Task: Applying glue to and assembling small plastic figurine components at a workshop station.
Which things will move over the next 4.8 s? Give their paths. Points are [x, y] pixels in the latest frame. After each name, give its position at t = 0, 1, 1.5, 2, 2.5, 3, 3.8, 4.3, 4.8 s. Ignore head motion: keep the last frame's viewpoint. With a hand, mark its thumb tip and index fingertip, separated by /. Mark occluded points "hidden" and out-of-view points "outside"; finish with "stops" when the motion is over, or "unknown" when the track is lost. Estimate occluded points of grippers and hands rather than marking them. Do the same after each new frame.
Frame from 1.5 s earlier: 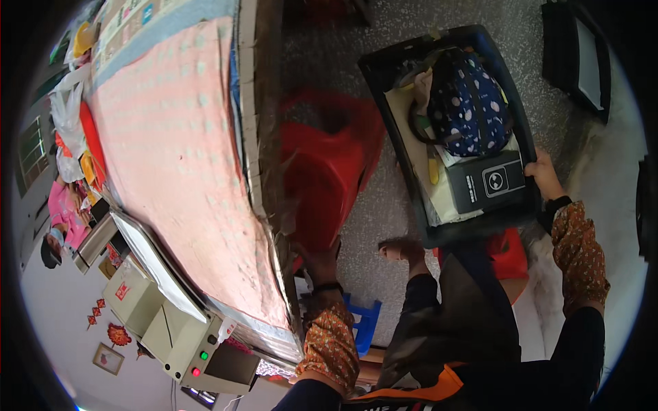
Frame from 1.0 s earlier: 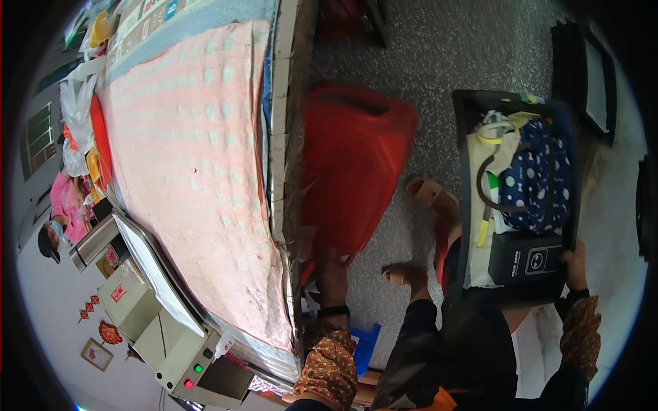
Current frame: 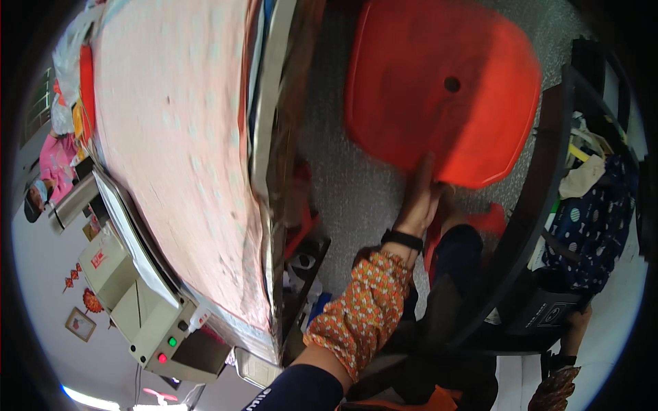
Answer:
black plastic crate with bag and box: [560, 226] [378, 335] [362, 268] [338, 190] [327, 166] [316, 164] hidden hidden hidden
red plastic stool: [442, 92] [400, 255] stops
red plastic stool: [481, 224] [481, 224] [481, 224] [481, 224] [481, 224] [481, 224] [377, 326] [385, 319] [361, 325]
left hand: [423, 154]/[430, 144] [327, 390]/[335, 350] [344, 314]/[347, 307] [332, 228]/[335, 223] [341, 251]/[337, 240] [360, 321]/[361, 310] [387, 351]/[395, 344] [398, 331]/[395, 321] [368, 332]/[368, 321]
right hand: [571, 312]/[573, 299] [468, 379]/[465, 361] [409, 278]/[400, 252] [375, 221]/[379, 213] [351, 196]/[351, 193] [337, 195]/[345, 180] [248, 371]/[237, 370] [224, 323]/[219, 320] [221, 321]/[214, 320]

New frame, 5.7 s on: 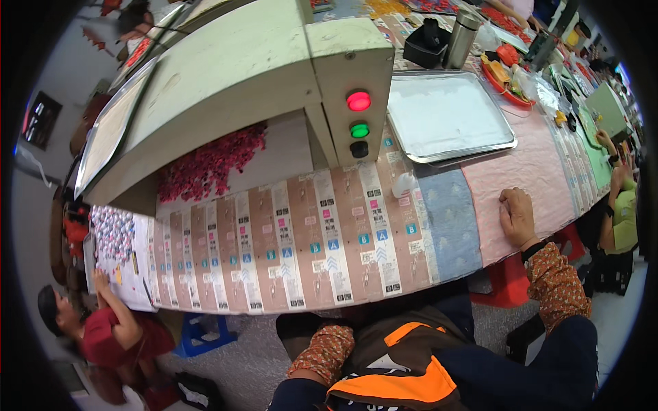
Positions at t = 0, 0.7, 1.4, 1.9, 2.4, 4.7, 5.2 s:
small white glue bottle: [404, 185] [404, 185] [417, 187] [414, 188] [414, 197] stops
left hand: [375, 308]/[371, 306] outside unknown
right hand: [504, 209]/[505, 199] [426, 248]/[436, 203] [431, 232]/[427, 201] [432, 227]/[428, 197] [449, 269]/[448, 225] unknown

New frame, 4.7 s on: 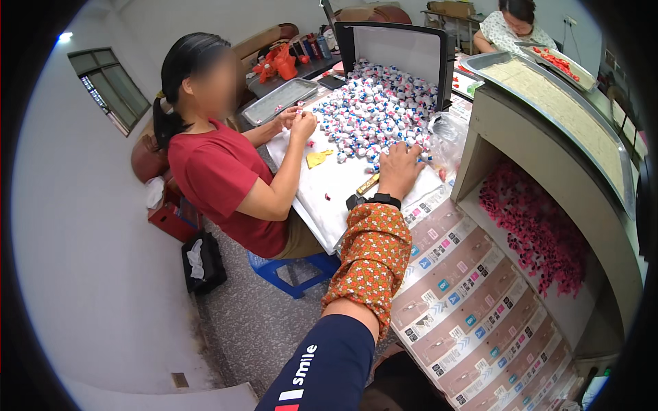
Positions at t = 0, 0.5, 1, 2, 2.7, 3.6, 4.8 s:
handful of white, blue and pink figurines: [409, 154] [407, 143] [436, 215] [534, 387] [527, 390] [527, 390] hidden
left hand: [422, 164]/[418, 151] [425, 157]/[429, 148] [477, 237]/[476, 225] outside/[557, 409] outside [389, 400]/[392, 391] [311, 251]/[325, 250]

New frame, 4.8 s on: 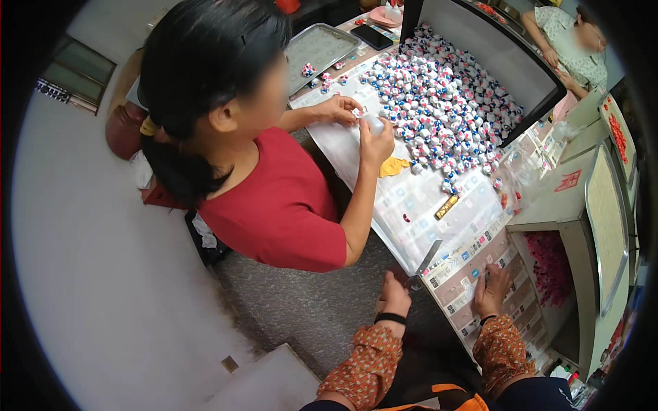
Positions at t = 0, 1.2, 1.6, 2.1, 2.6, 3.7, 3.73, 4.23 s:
left hand: [387, 270]/[396, 264] [383, 250]/[382, 254] stops

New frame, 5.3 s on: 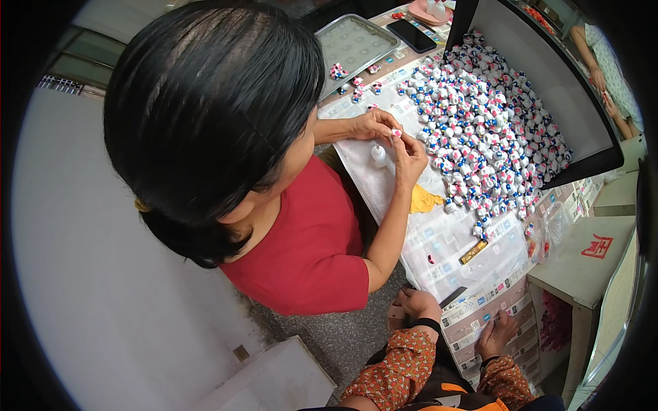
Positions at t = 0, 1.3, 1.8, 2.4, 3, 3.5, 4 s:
left hand: [403, 289]/[405, 287] [406, 287]/[409, 286] [415, 278]/[423, 272] [403, 269]/[414, 263] [389, 269]/[386, 268] stops

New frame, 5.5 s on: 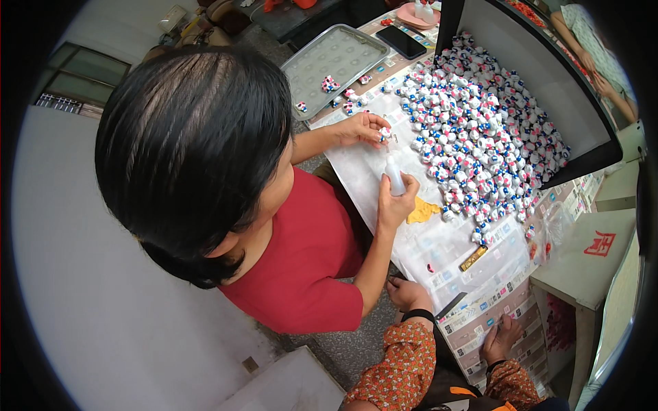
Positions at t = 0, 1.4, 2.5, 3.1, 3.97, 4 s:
small white glue bottle: hidden hidden [545, 397] [545, 397] outside outside
left hand: [389, 279]/[390, 280] [457, 375]/[455, 369] [535, 321]/[534, 304] [481, 384]/[486, 376] outside outside

